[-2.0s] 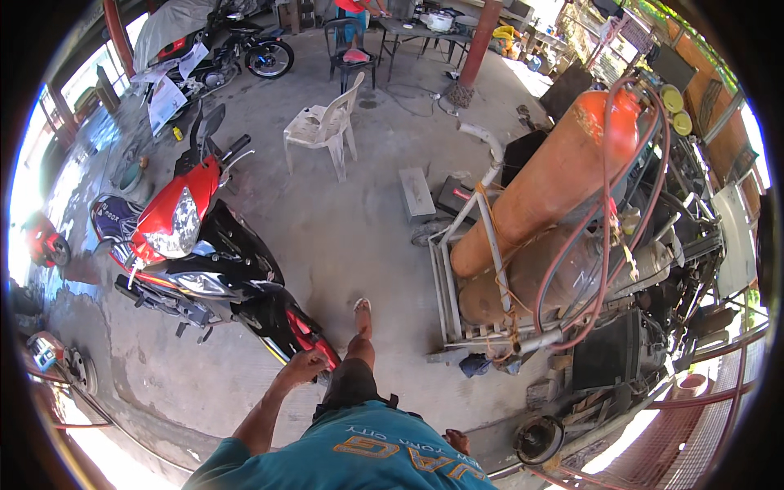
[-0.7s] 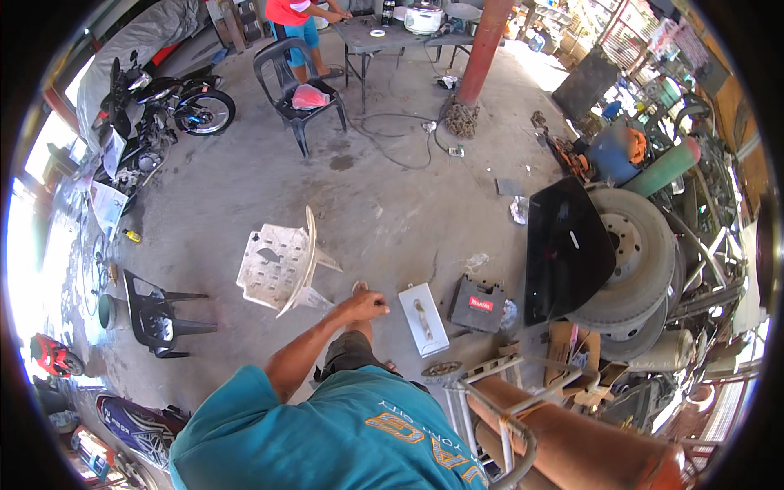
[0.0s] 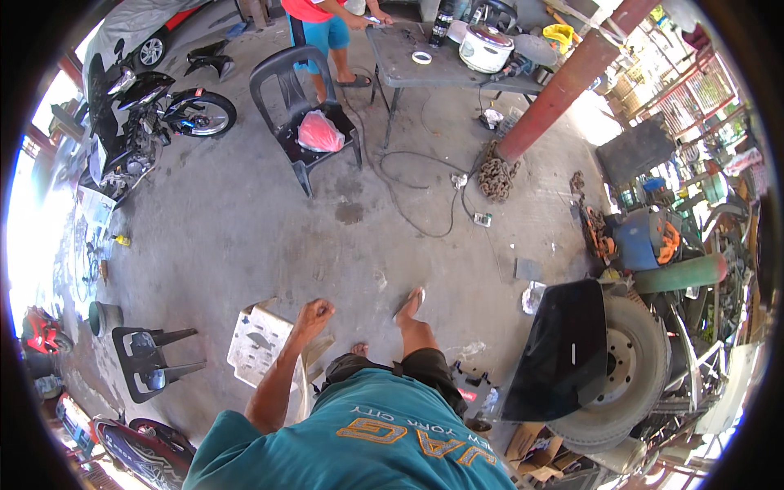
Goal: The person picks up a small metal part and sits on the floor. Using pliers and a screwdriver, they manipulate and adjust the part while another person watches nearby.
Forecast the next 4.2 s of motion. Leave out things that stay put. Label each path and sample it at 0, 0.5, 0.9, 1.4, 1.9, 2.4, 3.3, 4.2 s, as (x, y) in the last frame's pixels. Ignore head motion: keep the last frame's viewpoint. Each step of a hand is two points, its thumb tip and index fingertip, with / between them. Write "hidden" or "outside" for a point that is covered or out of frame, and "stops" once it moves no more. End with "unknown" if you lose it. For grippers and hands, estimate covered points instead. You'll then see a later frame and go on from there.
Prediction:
left hand: (333, 309)/(330, 308) (320, 310)/(319, 315) (331, 232)/(329, 238) (304, 179)/(305, 185) (354, 173)/(352, 182) (369, 155)/(367, 164) (370, 158)/(369, 162) (373, 154)/(374, 160)
right hand: (447, 401)/(446, 400) (486, 327)/(485, 327) (481, 224)/(478, 226) (468, 139)/(467, 145) (443, 91)/(444, 81) (437, 105)/(437, 86) unknown

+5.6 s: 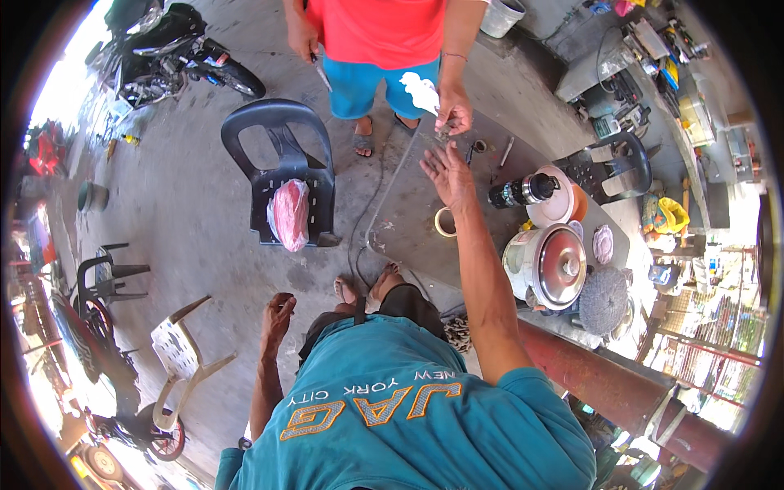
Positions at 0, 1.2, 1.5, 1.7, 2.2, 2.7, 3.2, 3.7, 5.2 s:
small metal latch part: (443, 131) (328, 263) (315, 269) (309, 273) (306, 279) (304, 280) (301, 278) (303, 277) (308, 283)
left hand: (293, 298)/(293, 297) (297, 337)/(285, 317) (275, 361)/(264, 340) (272, 378)/(256, 355) (269, 391)/(251, 370) (270, 392)/(249, 372) (269, 388)/(249, 368) (272, 390)/(253, 369) (272, 390)/(263, 366)
right hand: (451, 144)/(442, 143) (314, 313)/(297, 307) (291, 336)/(278, 331) (284, 351)/(269, 345) (277, 371)/(262, 362) (278, 370)/(261, 361) (274, 365)/(261, 361) (277, 365)/(264, 363) (280, 368)/(270, 366)

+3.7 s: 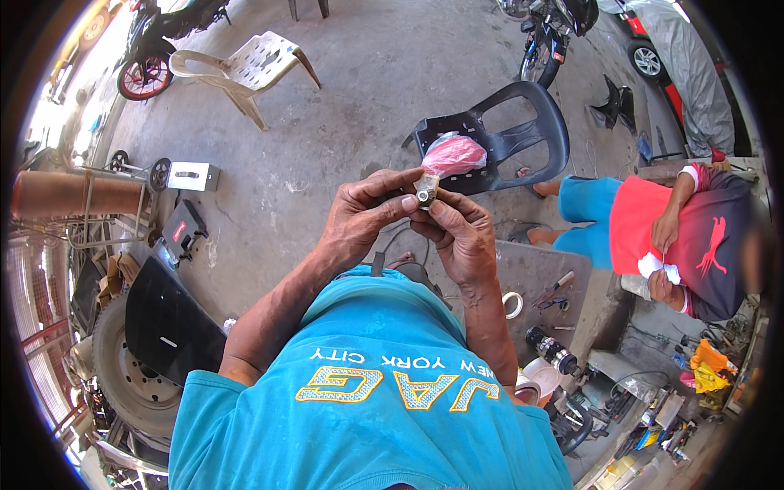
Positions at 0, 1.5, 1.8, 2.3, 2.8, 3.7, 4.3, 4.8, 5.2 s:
small metal latch part: (426, 190) (413, 196) (408, 192) (393, 185) (322, 161) (176, 116) (117, 118) (121, 79) (116, 48)
left hand: (412, 204)/(421, 175) (393, 201)/(404, 182) (385, 196)/(399, 180) (364, 186)/(380, 171) (278, 163)/(291, 146) (160, 120)/(169, 119) (112, 123)/(115, 122) (109, 82)/(113, 82) (106, 49)/(110, 50)
right hand: (441, 204)/(428, 186) (426, 206)/(412, 192) (417, 201)/(406, 194) (395, 189)/(388, 187) (306, 161)/(302, 156) (171, 107)/(170, 108) (119, 111)/(115, 110) (118, 81)/(118, 83) (113, 50)/(114, 54)

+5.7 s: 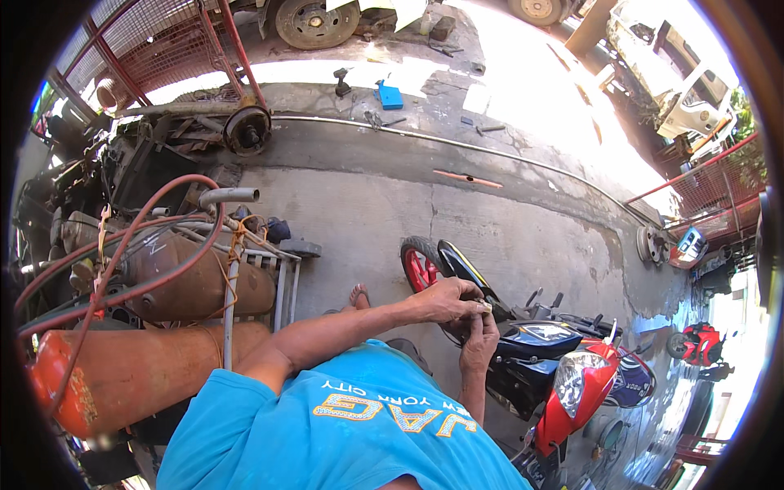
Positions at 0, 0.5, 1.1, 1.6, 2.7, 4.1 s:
small metal latch part: (483, 307) (462, 165) (416, 44) (435, 23) (413, 78) (401, 66)
locking pliers: (372, 119) (372, 119) (372, 119) (372, 119) (366, 116) (407, 90)
left hand: (481, 308)/(478, 302) (464, 159)/(462, 169) (417, 46)/(414, 44) (431, 23)/(433, 22) (413, 77)/(414, 76) (397, 63)/(405, 63)
right hand: (476, 310)/(469, 305) (458, 170)/(451, 170) (446, 114)/(443, 122) (419, 101)/(422, 104) (370, 133)/(370, 133) (407, 90)/(404, 90)

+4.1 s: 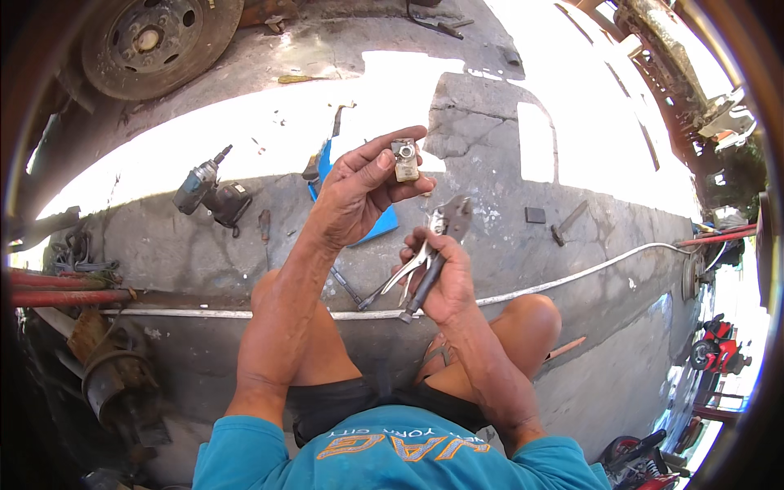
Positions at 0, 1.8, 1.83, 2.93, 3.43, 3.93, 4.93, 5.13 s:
small metal latch part: (404, 159) (414, 162) (414, 161) (406, 168) (410, 175) (412, 178) (413, 185) (414, 187)
locking pliers: (437, 249) (487, 240) (483, 241) (439, 236) (439, 234) (434, 236) (431, 241) (431, 243)
left hand: (386, 152)/(417, 132) (412, 170)/(414, 141) (412, 170)/(413, 141) (403, 158)/(411, 154) (408, 170)/(411, 166) (414, 175)/(414, 173) (413, 184)/(413, 181) (413, 186)/(412, 181)
right hand: (431, 235)/(418, 230) (474, 278)/(425, 244) (468, 278)/(423, 246) (422, 274)/(404, 247) (423, 268)/(406, 247) (417, 269)/(404, 247) stops

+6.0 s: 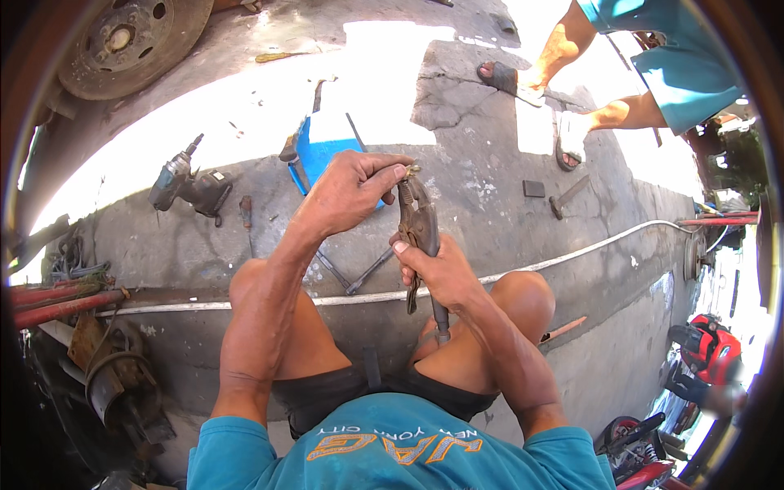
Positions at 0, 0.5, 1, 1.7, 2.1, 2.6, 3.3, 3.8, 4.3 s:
small metal latch part: (409, 169) (419, 172) (405, 174) (389, 148) (401, 135) (400, 141) (413, 165) (419, 176) (414, 189)
locking pliers: (419, 230) (425, 230) (413, 228) (438, 237) (433, 256) (455, 224) (438, 213) (444, 221) (440, 232)
left hand: (408, 170)/(409, 165) (413, 174)/(417, 162) (401, 172)/(400, 165) (385, 136)/(392, 135) (396, 135)/(403, 124) (394, 140)/(405, 122) (395, 158)/(409, 138) (399, 176)/(419, 155) (404, 203)/(418, 172)
right hand: (397, 245)/(395, 251) (403, 244)/(404, 242) (398, 250)/(399, 254) (429, 239)/(410, 228) (426, 243)/(400, 245) (432, 255)/(441, 220) (448, 236)/(471, 187) (457, 242)/(477, 194) (452, 249)/(468, 205)

